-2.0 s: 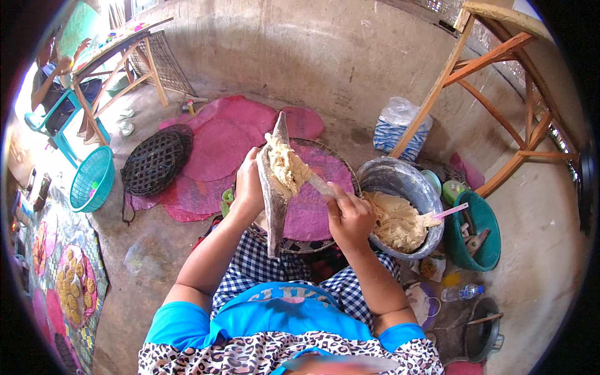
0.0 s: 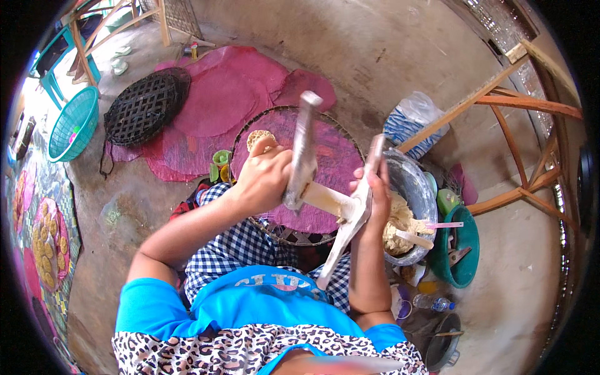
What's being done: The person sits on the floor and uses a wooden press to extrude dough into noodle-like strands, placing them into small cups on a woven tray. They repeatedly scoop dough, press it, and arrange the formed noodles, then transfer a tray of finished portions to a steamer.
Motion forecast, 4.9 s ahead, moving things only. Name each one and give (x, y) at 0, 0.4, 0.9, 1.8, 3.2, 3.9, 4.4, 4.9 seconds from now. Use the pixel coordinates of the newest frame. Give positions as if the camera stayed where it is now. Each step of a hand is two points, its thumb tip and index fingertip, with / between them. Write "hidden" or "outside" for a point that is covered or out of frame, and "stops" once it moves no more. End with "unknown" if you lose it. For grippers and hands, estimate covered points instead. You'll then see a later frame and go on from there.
wooden press barrel with red can: (300, 169) (309, 197) (323, 173) (281, 172) (268, 160) (317, 169) (333, 181) (349, 200)
wooden press plunger: (354, 209) (339, 220) (365, 183) (307, 155) (284, 142) (342, 169) (360, 189) (376, 215)
white ring mold: hidden (260, 174) (260, 174) (260, 174) (260, 174) (260, 174) (263, 174) (289, 197)
left hand: (296, 185)/(300, 167) (297, 210)/(301, 199) (299, 195)/(358, 247) (276, 186)/(320, 200) (285, 176)/(293, 198) (316, 194)/(333, 232) (323, 199)/(343, 246) (327, 212)/(352, 269)
right hand: (372, 171)/(379, 155) (337, 186)/(378, 139) (375, 106)/(356, 79) (282, 96)/(289, 117) (300, 151)/(285, 148) (270, 222)/(284, 190) (269, 199)/(291, 152) (295, 219)/(315, 182)

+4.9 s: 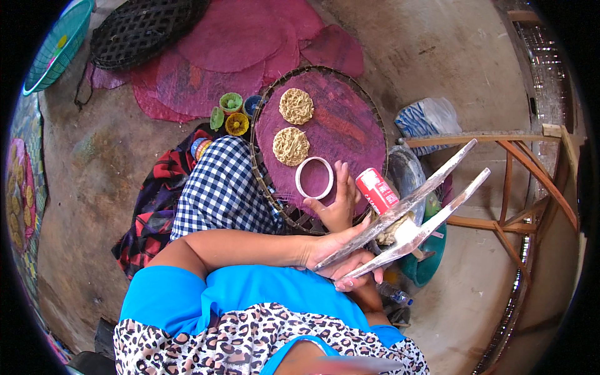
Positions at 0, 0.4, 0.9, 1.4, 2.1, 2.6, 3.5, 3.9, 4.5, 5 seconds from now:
wooden press barrel with red can: (392, 214) (352, 203) (339, 194) (354, 183) (343, 181) (240, 111) (253, 118) (349, 194) (313, 165) (89, 145)
wooden press plunger: (414, 239) (375, 208) (359, 192) (368, 183) (363, 177) (264, 104) (277, 113) (363, 201) (325, 177) (99, 144)
left hand: (365, 217)/(378, 281) (353, 220)/(373, 258) (352, 216)/(356, 240) (358, 207)/(360, 228) (355, 216)/(342, 239) (266, 150)/(264, 188) (274, 159)/(268, 194) (326, 203)/(314, 241) (316, 167)/(317, 137) (114, 136)/(109, 117)
right hand: (312, 200)/(342, 166) (382, 139)/(373, 127) (338, 124)/(346, 131) (358, 117)/(367, 122) (355, 165)/(341, 156) (329, 186)/(338, 165) (317, 193)/(336, 170) (427, 161)/(404, 140) (380, 119)/(392, 105) (196, 139)/(205, 114)

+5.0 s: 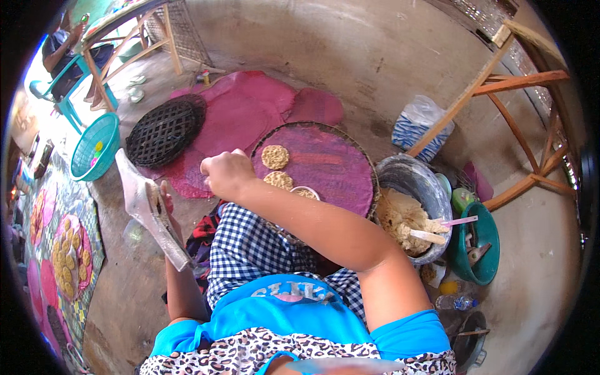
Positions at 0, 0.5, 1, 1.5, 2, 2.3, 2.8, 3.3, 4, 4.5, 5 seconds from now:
wooden press barrel with red can: (141, 202) (244, 186) (337, 202) (333, 136) (338, 145) (340, 171) (327, 145) (364, 121) (401, 127) (441, 141) (429, 174)
wooden press plunger: (147, 202) (243, 172) (368, 189) (359, 198) (371, 194) (375, 191) (376, 173) (399, 163) (429, 167) (439, 179) (390, 185)
wooden dough spatula: (427, 236) (427, 236) (427, 236) (427, 236) (427, 236) (427, 236) (420, 229) (419, 256) (418, 220) (458, 234) (466, 213)
left hand: (157, 196)/(152, 186) (250, 185)/(244, 170) (343, 220)/(356, 204) (355, 150)/(357, 132) (365, 147)/(359, 137) (378, 185)/(368, 165) (360, 143)/(353, 136) (392, 129)/(386, 118) (423, 136)/(424, 124) (451, 145)/(451, 134) (438, 183)/(443, 169)
right hand: (200, 184)/(205, 171) (269, 227)/(282, 187) (369, 228)/(378, 214) (376, 211)/(356, 233) (361, 212)/(379, 200) (361, 202)/(378, 197) (411, 224)/(420, 213) (422, 260)/(422, 263) (414, 227)/(415, 226) (452, 240)/(454, 229) (466, 232)/(470, 214)

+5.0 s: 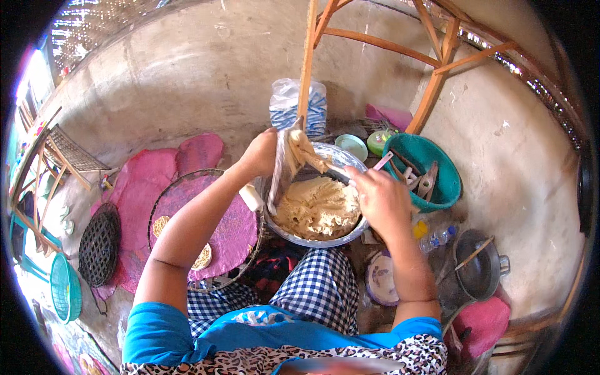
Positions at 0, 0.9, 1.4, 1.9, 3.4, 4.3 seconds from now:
wooden press barrel with red can: (284, 157) (282, 155) (291, 164) (287, 150) (213, 224) (217, 240)
wooden press plunger: (249, 195) (244, 183) (242, 174) (260, 186) (231, 248) (238, 230)
wooden dough spatula: (337, 170) (341, 168) (328, 173) (330, 169) (349, 219) (349, 219)
left hand: (298, 159)/(298, 142) (289, 160)/(287, 143) (291, 162)/(285, 146) (301, 155)/(301, 133) (213, 243)/(211, 229) (222, 256)/(266, 276)
right hand: (359, 187)/(349, 166) (368, 183)/(359, 170) (349, 186)/(341, 173) (339, 171)/(339, 182) (227, 239)/(228, 207) (213, 174)/(202, 177)

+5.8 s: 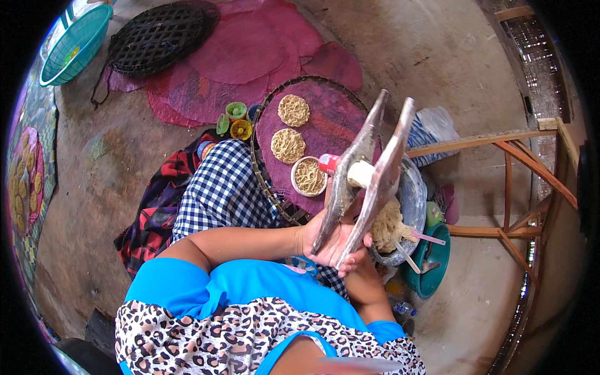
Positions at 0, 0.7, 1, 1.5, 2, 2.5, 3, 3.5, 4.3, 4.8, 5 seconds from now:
wooden press barrel with red can: (345, 171) (372, 208) (373, 210) (387, 221) (369, 217) (361, 202) (366, 192) (367, 199) (297, 116) (237, 106) (245, 114)
wooden press plunger: (381, 180) (400, 236) (400, 239) (410, 251) (392, 235) (383, 205) (384, 196) (379, 203) (312, 114) (253, 107) (261, 115)
white ring mold: (308, 176) (308, 176) (310, 176) (342, 193) stops
left hand: (344, 197)/(370, 243) (355, 224)/(372, 280) (355, 224)/(371, 283) (365, 227)/(380, 289) (363, 226)/(388, 268) (369, 222)/(380, 243) (370, 213)/(374, 232) (365, 224)/(369, 243) (298, 156)/(293, 177) (253, 148)/(248, 170) (257, 151)/(254, 177)
right hand: (361, 183)/(338, 165) (310, 218)/(316, 187) (301, 202)/(330, 167) (329, 206)/(369, 175) (428, 180)/(408, 160) (379, 144)/(377, 152) (393, 126)/(386, 140) (390, 133)/(383, 145) (347, 194)/(358, 175) (321, 208)/(365, 175) (322, 210)/(366, 176)

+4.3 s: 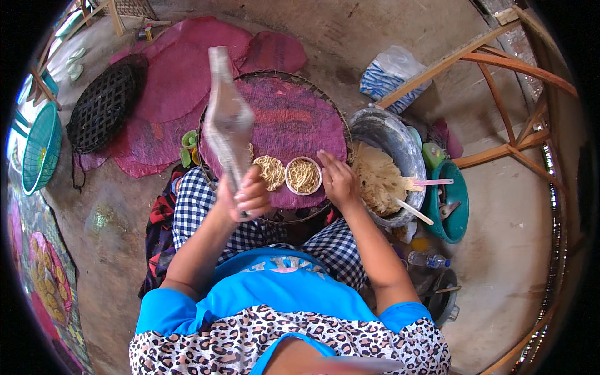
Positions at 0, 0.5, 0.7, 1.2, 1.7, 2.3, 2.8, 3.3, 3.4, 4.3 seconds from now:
wooden press barrel with red can: (219, 127) (163, 146) (176, 148) (188, 147) (329, 192) (332, 140) (339, 167) (349, 143) (355, 133) (130, 120)
wooden press plunger: (232, 117) (178, 140) (190, 141) (203, 142) (344, 205) (353, 139) (363, 167) (396, 198) (382, 197) (209, 207)
white ring mold: (303, 175) (304, 174) (305, 174) (289, 138) (282, 141) stops
wooden dough spatula: (413, 211) (413, 211) (413, 211) (413, 211) (413, 211) (413, 211) (413, 211) (413, 211) (413, 211) (424, 191)
left hand: (239, 162)/(240, 183) (195, 174)/(197, 195) (202, 174)/(206, 198) (212, 177)/(219, 205) (301, 200)/(315, 225) (334, 151)/(332, 132) (337, 171)/(342, 154) (361, 141)/(360, 128) (374, 152)/(377, 135) (162, 138)/(163, 103)
right hand: (319, 173)/(322, 150) (298, 198)/(328, 147) (300, 198)/(329, 148) (289, 163)/(306, 108) (405, 159)/(368, 127) (387, 181)/(385, 153) (365, 208)/(351, 195) (400, 215)/(375, 222) (383, 209)/(365, 227) (424, 199)/(423, 201)

